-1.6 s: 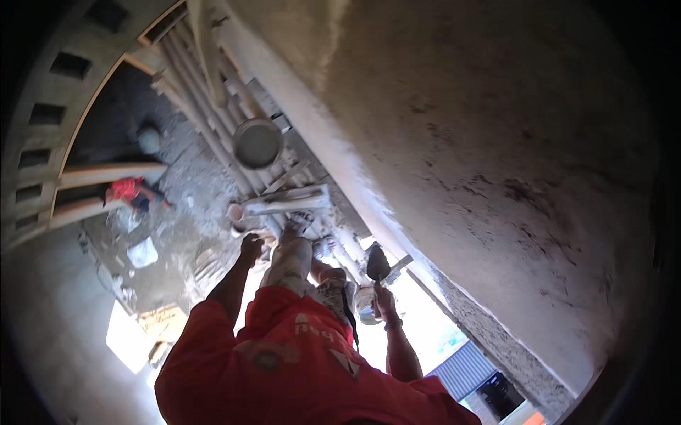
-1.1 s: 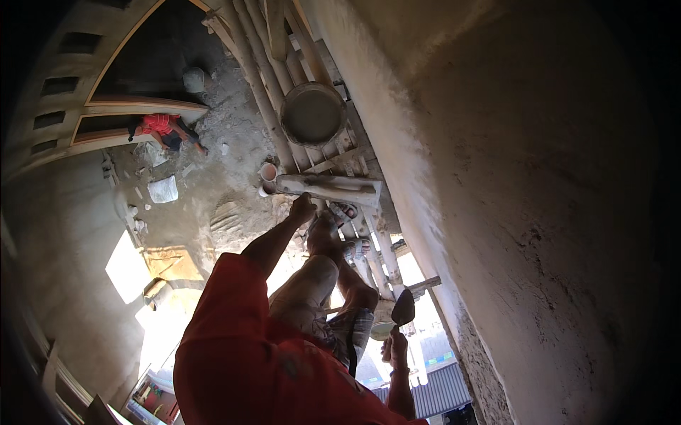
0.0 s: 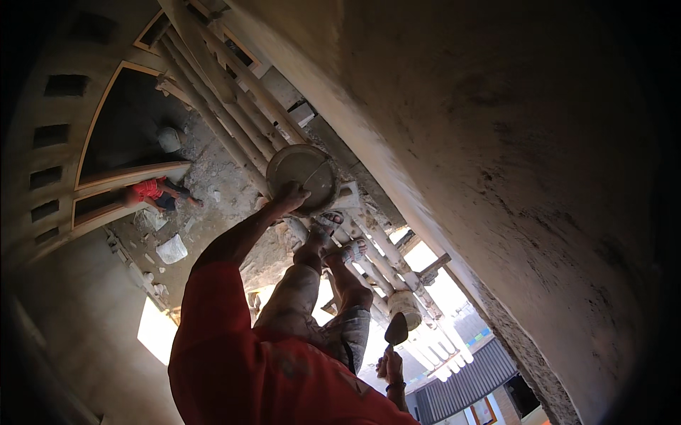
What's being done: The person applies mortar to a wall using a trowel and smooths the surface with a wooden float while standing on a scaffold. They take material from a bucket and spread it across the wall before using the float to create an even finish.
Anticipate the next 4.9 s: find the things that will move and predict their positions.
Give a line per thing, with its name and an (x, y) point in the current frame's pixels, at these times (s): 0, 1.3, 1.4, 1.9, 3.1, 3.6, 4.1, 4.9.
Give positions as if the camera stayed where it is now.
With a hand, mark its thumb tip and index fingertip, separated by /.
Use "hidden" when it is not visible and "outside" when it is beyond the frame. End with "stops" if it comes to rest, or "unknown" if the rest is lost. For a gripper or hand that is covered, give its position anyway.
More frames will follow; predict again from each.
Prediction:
dark mortar bucket with wire handle: (302, 180) (383, 230) (383, 228) (382, 235) (382, 275) (376, 270) stops
metal trowel with wooden handle: (395, 336) (383, 323) (379, 320) (256, 318) (341, 297) (354, 280) (355, 286) (350, 269)
left hand: (310, 194)/(302, 193) (382, 232)/(371, 229) (380, 232)/(368, 228) (369, 246)/(360, 236) (369, 249)/(372, 250) (363, 240)/(368, 242) stops
right hand: (389, 346)/(384, 356) (368, 329)/(358, 328) (362, 328)/(352, 327) (246, 316)/(246, 317) (327, 301)/(330, 305) (338, 293)/(342, 295) (350, 299)/(351, 298) (336, 284)/(340, 288)

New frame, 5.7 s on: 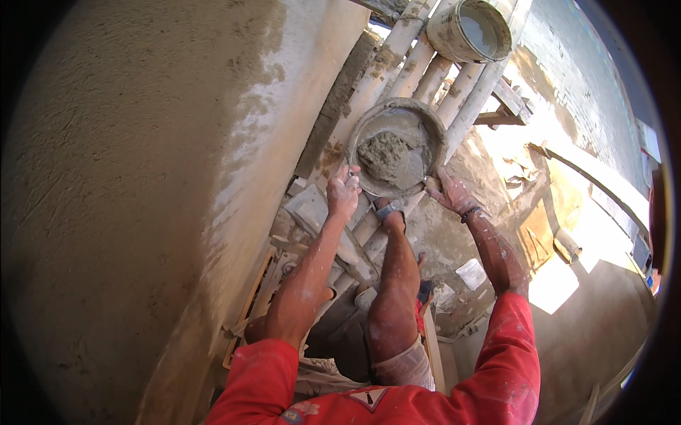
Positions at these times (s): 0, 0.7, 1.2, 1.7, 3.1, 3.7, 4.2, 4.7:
metal trowel with wooden handle: (402, 167) (414, 168) (413, 171) outside hidden hidden hidden hidden
left hand: (357, 181)/(359, 170) (349, 183)/(349, 173) (312, 218)/(313, 210) (281, 251)/(285, 249) (171, 315)/(177, 309) (187, 331)/(192, 326) (210, 340)/(215, 335) (236, 347)/(241, 343)
right hand: (430, 190)/(438, 174) (425, 193)/(433, 182) (423, 203)/(433, 187) outside/(554, 424) unknown

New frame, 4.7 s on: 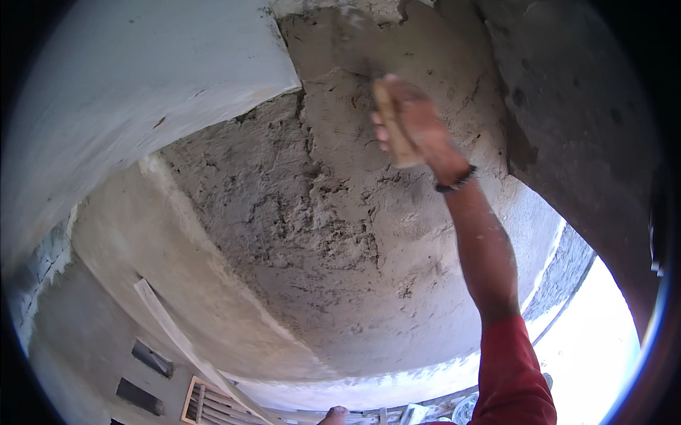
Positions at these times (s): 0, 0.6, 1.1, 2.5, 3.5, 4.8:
dark mortar bucket with wire handle: (466, 410) (466, 410) (466, 410) (477, 401) (478, 404) (473, 400)
metal trowel with wooden handle: (372, 72) (429, 247) (475, 390) (477, 419) (465, 424) (509, 287)
left hand: (356, 405)/(355, 407) (348, 414)/(346, 415) (352, 414)/(350, 414) (449, 405)/(450, 395) (450, 413)/(453, 405) (401, 378)/(399, 371)
right hand: (396, 83)/(380, 106) (451, 278)/(440, 288) (470, 405)/(472, 404) outside/(480, 423) outside (520, 316)/(525, 297)

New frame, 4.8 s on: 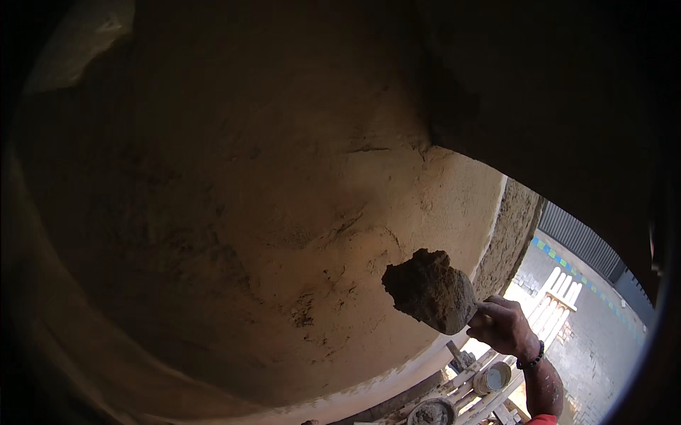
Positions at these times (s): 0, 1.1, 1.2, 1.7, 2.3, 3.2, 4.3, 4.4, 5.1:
metal trowel with wooden handle: (449, 301) outside outside outside (402, 120) (382, 57) (392, 300) (406, 327) outside
left hand: (334, 407)/(329, 398) (310, 399)/(304, 391) (309, 400)/(303, 392) (301, 407)/(294, 401) (295, 415)/(288, 409) outside outside outside outside
right hand: (470, 333)/(473, 309) outside/(316, 10) outside/(316, 9) outside/(364, 1) (446, 134)/(416, 151) (397, 35)/(387, 66) (405, 338)/(390, 346) (416, 358)/(401, 366) outside

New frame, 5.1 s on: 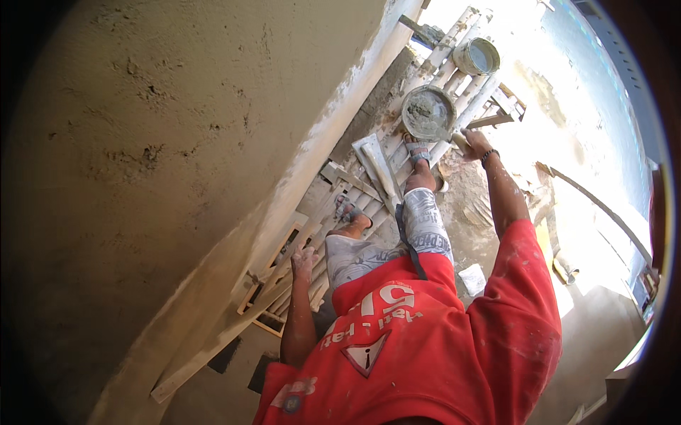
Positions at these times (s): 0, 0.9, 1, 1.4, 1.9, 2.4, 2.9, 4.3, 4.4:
metal trowel with wooden handle: (449, 133) (435, 110) stops
long wooden float: (378, 172) (375, 159) (366, 172) (328, 176) (189, 12) hidden hidden (100, 78) (60, 95)
left hand: (312, 249)/(305, 241) (318, 287)/(315, 286) (318, 284)/(315, 283) (304, 269)/(302, 267) (295, 237)/(292, 232) (296, 235)/(293, 230) (278, 226)/(273, 219) (268, 231)/(263, 223) (274, 239)/(269, 231)
right hand: (459, 132)/(461, 137) (368, 166)/(380, 168) (357, 179)/(369, 177) (332, 189)/(334, 191) (271, 88)/(281, 62) outside outside (186, 53)/(209, 37) (154, 18)/(184, 6)

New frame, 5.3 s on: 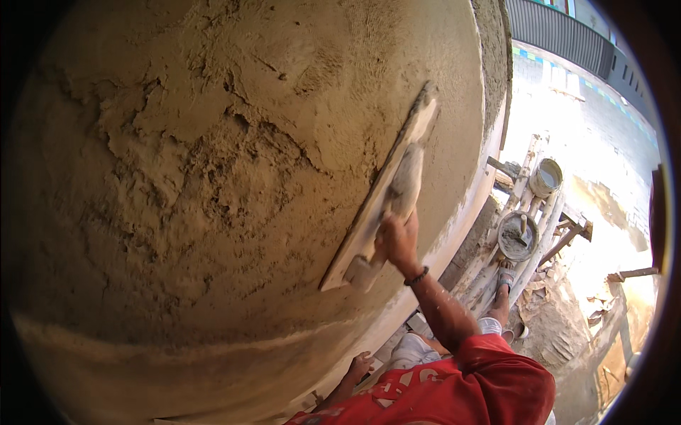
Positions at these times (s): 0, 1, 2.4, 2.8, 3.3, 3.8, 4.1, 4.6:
long wooden float: (383, 191) (373, 99) (393, 98) (334, 120) (302, 132) (370, 83) (410, 97) (291, 102)
left hand: (374, 358)/(369, 352) (368, 351)/(364, 343) (364, 338)/(360, 329) (364, 351)/(364, 344) (371, 330)/(366, 323) (370, 337)/(369, 330) (379, 335)/(374, 328) (375, 348)/(369, 344)
right hand: (389, 214)/(394, 197) (399, 74)/(396, 79) (415, 83)/(413, 91) (338, 177)/(356, 150) (351, 200)/(365, 159) (407, 136)/(415, 110) (423, 126)/(426, 119) (327, 187)/(338, 142)

